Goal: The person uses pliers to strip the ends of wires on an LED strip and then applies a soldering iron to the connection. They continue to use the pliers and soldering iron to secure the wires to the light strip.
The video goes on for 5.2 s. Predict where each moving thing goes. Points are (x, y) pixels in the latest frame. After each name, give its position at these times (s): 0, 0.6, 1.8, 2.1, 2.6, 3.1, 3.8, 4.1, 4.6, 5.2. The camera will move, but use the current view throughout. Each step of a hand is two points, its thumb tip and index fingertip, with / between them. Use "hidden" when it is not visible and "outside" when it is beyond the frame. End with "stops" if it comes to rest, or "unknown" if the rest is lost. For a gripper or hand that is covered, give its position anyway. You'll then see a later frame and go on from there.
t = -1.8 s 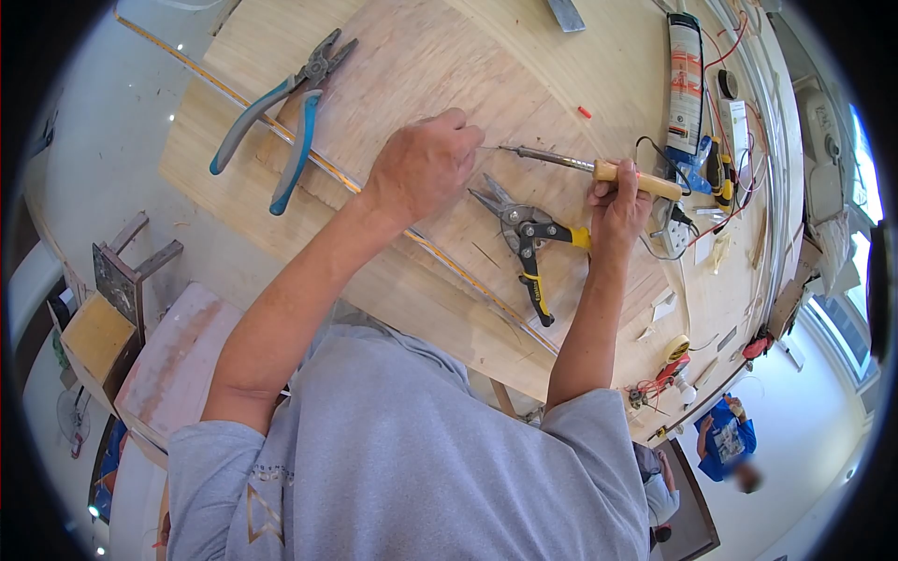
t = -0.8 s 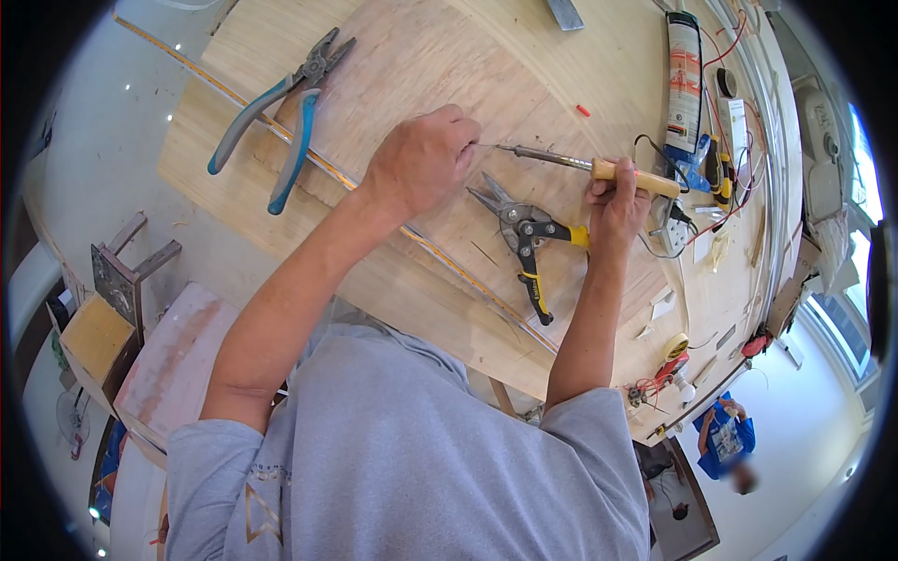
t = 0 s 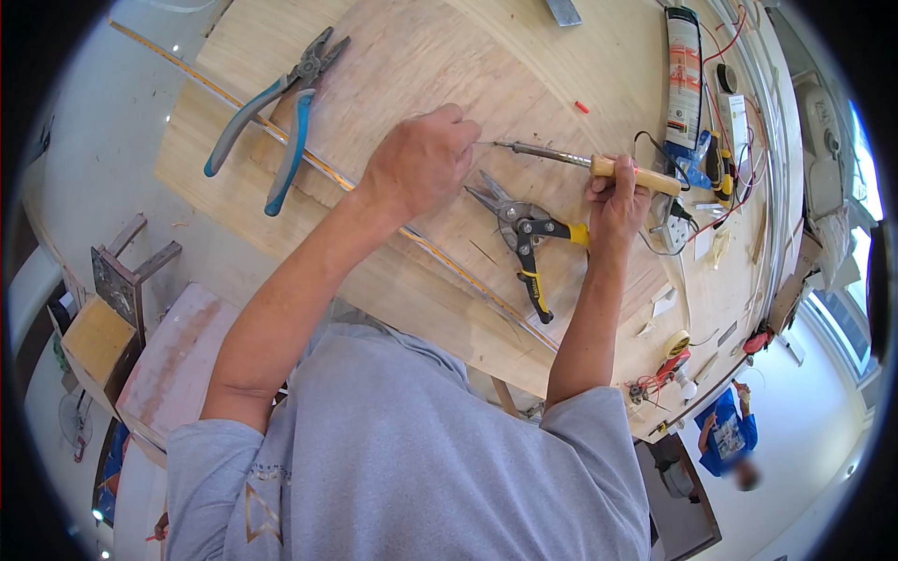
coil of solder wire: (480, 142) hidden (446, 110) stops
left hand: (467, 147)/(465, 142) (467, 145)/(465, 136) (400, 233)/(396, 236) (398, 229)/(393, 222) (407, 223)/(401, 219) (400, 223)/(393, 224) stops

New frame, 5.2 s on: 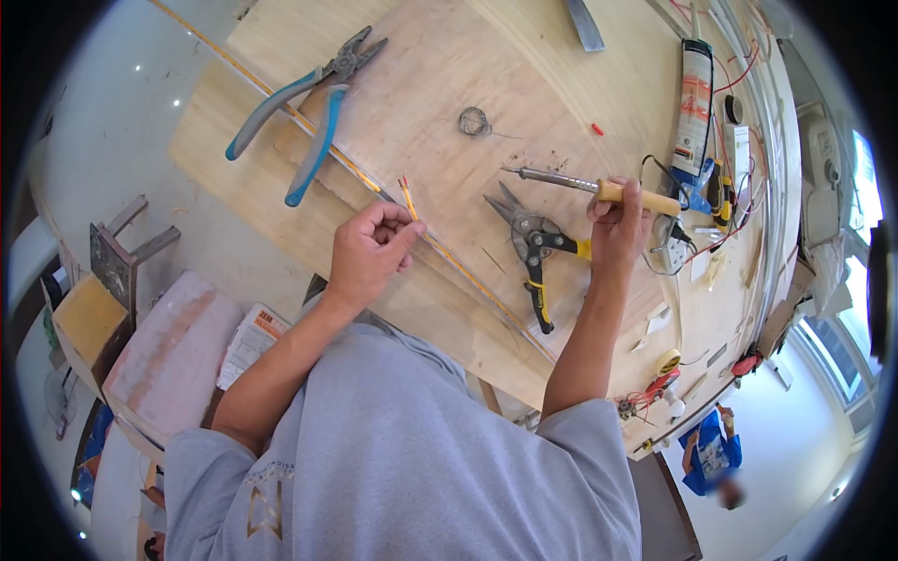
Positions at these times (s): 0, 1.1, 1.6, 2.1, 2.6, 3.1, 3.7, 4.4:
soldering iron with wooden handle: (600, 189) (600, 182) (601, 181) stops
right hand: (637, 184)/(610, 181) (632, 177)/(609, 175) (632, 176)/(609, 175) (634, 174)/(611, 172) (631, 173)/(609, 173) (631, 174)/(611, 173) (628, 167)/(612, 166) (634, 179)/(616, 167)

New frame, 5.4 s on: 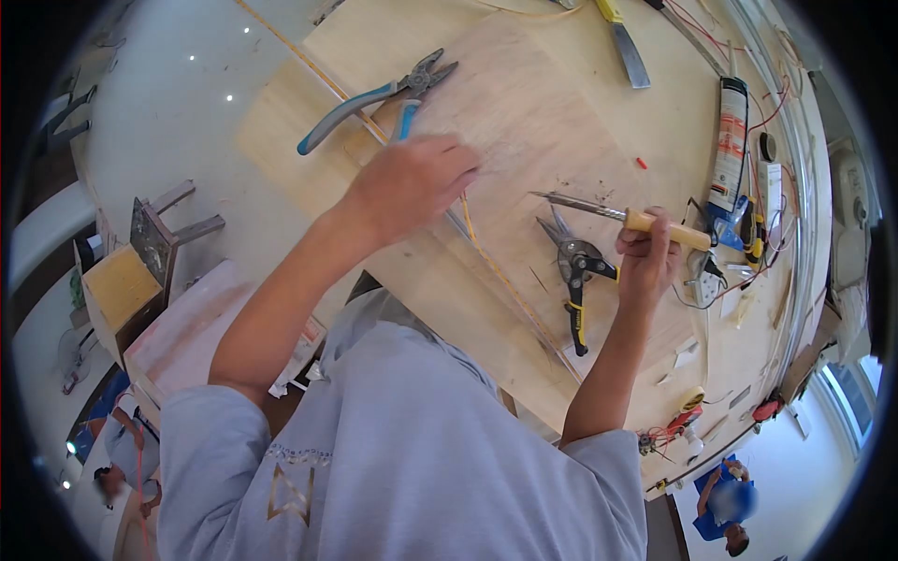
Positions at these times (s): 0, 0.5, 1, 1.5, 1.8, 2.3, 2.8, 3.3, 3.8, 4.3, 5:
soldering iron with wooden handle: (629, 219) (567, 189) stops
coil of solder wire: (478, 168) (447, 186) stops
left hand: (470, 180)/(469, 172) (424, 189)/(427, 182) (426, 193)/(426, 188) (421, 189)/(430, 181) stops
right hand: (665, 217)/(646, 210) (601, 176)/(583, 181) stops

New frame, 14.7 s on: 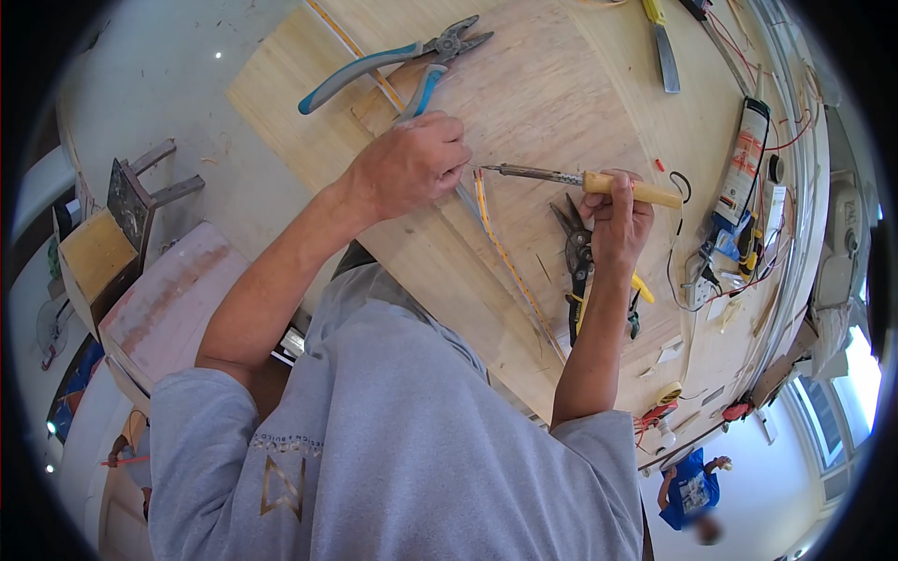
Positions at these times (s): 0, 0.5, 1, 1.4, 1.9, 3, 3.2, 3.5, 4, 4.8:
soldering iron with wooden handle: (586, 182) (586, 182) (588, 181) (589, 181) (587, 181) (593, 181) (599, 181) (610, 188) (611, 187) (573, 175)
left hand: (453, 166)/(457, 158) (453, 165)/(456, 159) (456, 166)/(457, 161) (457, 165)/(459, 161) (457, 165)/(457, 160) (454, 158)/(451, 155) (455, 138)/(455, 136) (489, 110)/(499, 103) (477, 217)/(480, 198) (473, 205)/(474, 216)
right hand: (622, 174)/(604, 177) (621, 174)/(604, 175) (622, 175)/(606, 176) (623, 174)/(607, 176) (621, 174)/(606, 175) (629, 176)/(611, 176) (635, 178)/(616, 176) (645, 185)/(626, 184) (648, 185)/(628, 182) (618, 163)/(594, 164)

